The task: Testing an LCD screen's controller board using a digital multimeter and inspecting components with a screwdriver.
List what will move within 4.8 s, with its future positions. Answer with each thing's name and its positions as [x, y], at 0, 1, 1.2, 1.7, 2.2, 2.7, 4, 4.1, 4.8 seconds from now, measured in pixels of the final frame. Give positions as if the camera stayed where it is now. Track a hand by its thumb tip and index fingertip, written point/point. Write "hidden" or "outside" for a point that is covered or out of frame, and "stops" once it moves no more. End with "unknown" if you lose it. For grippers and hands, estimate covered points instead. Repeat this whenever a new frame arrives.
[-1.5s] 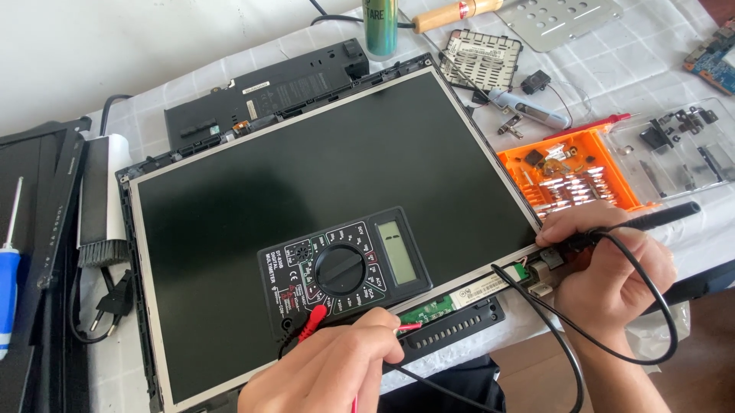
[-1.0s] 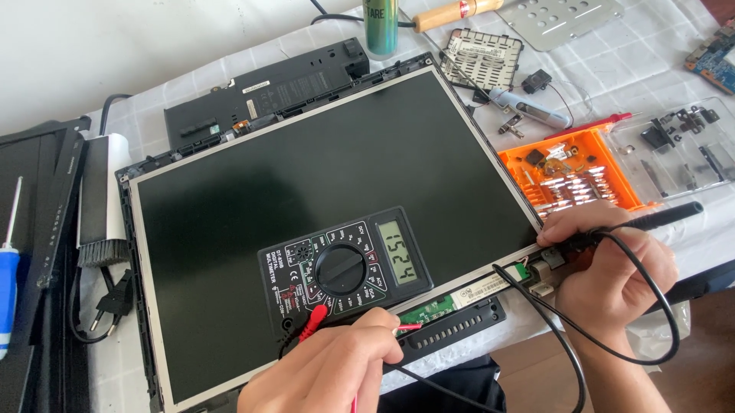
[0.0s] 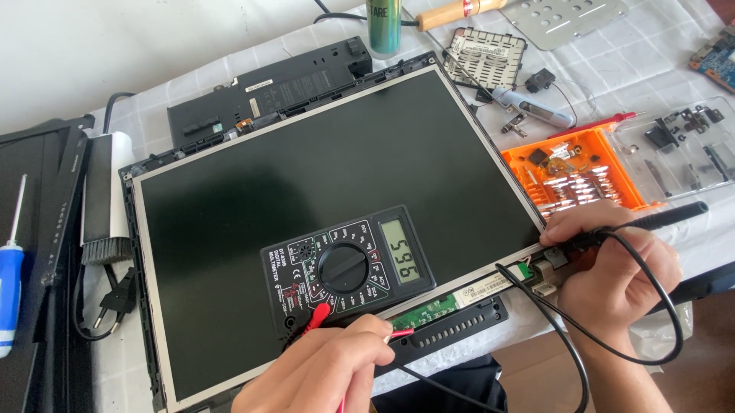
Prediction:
red multimeter test lead: [400, 334] [398, 330] [397, 331] [392, 327] [394, 323] [439, 308] [436, 311] [435, 313] [425, 318]
black multimeter probe: [642, 225] [636, 228] [627, 225] [629, 226] [632, 230] stops
left hand: [373, 342]/[388, 355] [364, 324]/[382, 352] [349, 328]/[383, 351] [354, 337]/[375, 348] [361, 329]/[390, 337] [405, 319]/[434, 327] [388, 334]/[429, 340] [386, 331]/[427, 343] [368, 335]/[416, 344]
right hand: [636, 235]/[564, 245] [632, 235]/[552, 226] [620, 232]/[543, 213] [622, 234]/[542, 215] [627, 236]/[543, 220] stops

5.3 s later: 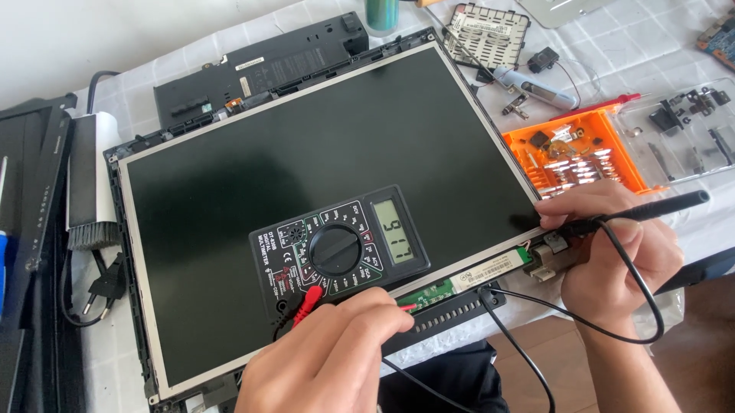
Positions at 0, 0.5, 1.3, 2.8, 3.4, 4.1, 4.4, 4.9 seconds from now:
red multimeter test lead: [408, 309] [386, 320] [369, 326] [374, 326] [383, 322] [399, 317] [401, 317] [403, 313]
left hand: [352, 319]/[400, 327] [375, 327]/[384, 329] [414, 362]/[372, 335] [393, 369]/[370, 336] [348, 333]/[377, 334] [401, 321]/[399, 328] [380, 319]/[396, 327] [369, 310]/[395, 325]

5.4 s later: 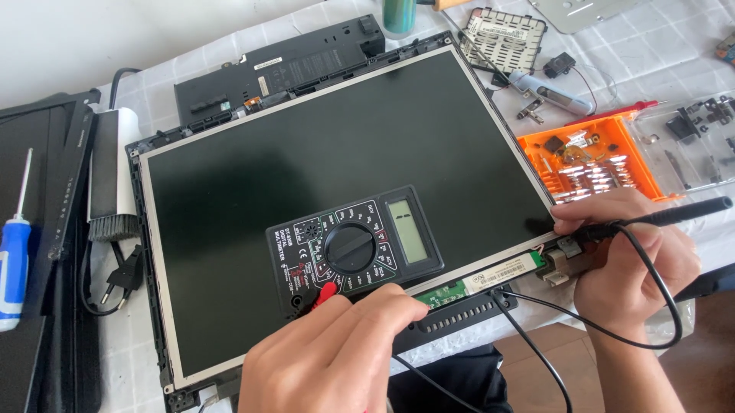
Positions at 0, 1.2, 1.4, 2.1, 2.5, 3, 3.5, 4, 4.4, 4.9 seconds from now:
red multimeter test lead: [427, 307] [444, 302] stops
left hand: [356, 321]/[414, 323] [368, 312]/[428, 317] [372, 311]/[428, 318] [383, 309]/[431, 325] [396, 307]/[430, 322] [395, 307]/[428, 319] [385, 312]/[427, 318] [385, 311]/[426, 318] [385, 312]/[426, 318] [393, 307]/[429, 316]

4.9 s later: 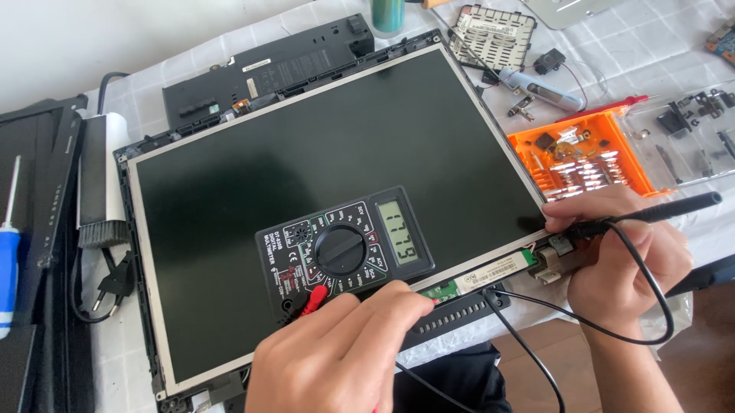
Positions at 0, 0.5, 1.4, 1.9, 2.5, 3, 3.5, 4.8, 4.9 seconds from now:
left hand: [382, 308]/[418, 317] [367, 314]/[422, 316] [383, 316]/[419, 321] [410, 315]/[420, 325] [391, 313]/[421, 321] [427, 318]/[423, 324] [409, 312]/[424, 324] [370, 310]/[421, 320] [378, 308]/[422, 318]

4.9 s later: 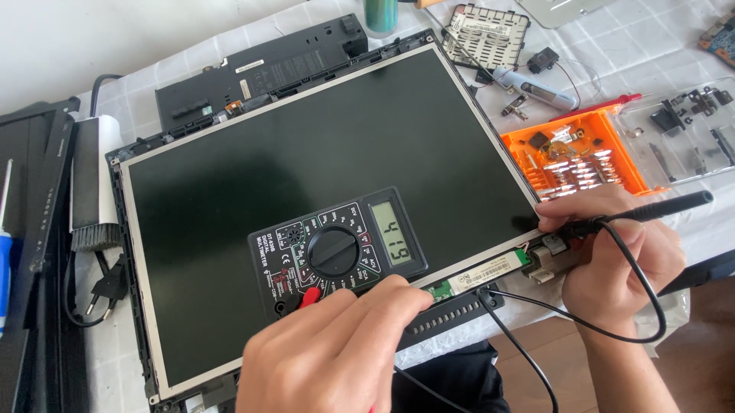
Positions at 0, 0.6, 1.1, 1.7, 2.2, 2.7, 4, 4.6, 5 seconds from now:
red multimeter test lead: [433, 297] [434, 297] [436, 297] [443, 294] [442, 294] [436, 296] [427, 301] [417, 304] [415, 306]
left hand: [368, 309]/[413, 319] [361, 320]/[414, 320] [366, 310]/[416, 321] [352, 332]/[420, 319] [352, 334]/[420, 320] [352, 334]/[415, 315] [365, 313]/[412, 315] [382, 314]/[403, 324] [391, 315]/[403, 325]

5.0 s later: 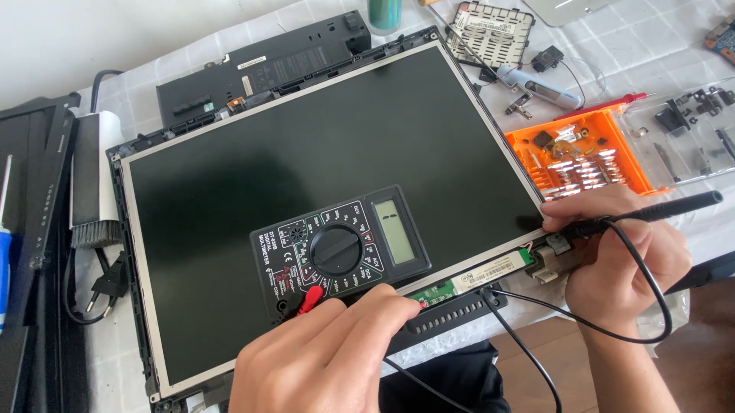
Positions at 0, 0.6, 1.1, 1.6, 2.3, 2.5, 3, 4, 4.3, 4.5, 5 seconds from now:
red multimeter test lead: [419, 305] [416, 307] [411, 308] [401, 312] [390, 316] [395, 315] [371, 303] [333, 284] [367, 297] [403, 310] [426, 301]
left hand: [396, 314]/[407, 325] [409, 317]/[404, 330] [402, 314]/[399, 332] [363, 332]/[387, 330] [381, 324]/[378, 330] [345, 321]/[378, 329] [326, 303]/[358, 313] [306, 293]/[327, 296] [340, 318]/[367, 313] [362, 314]/[402, 328] [394, 306]/[420, 323]

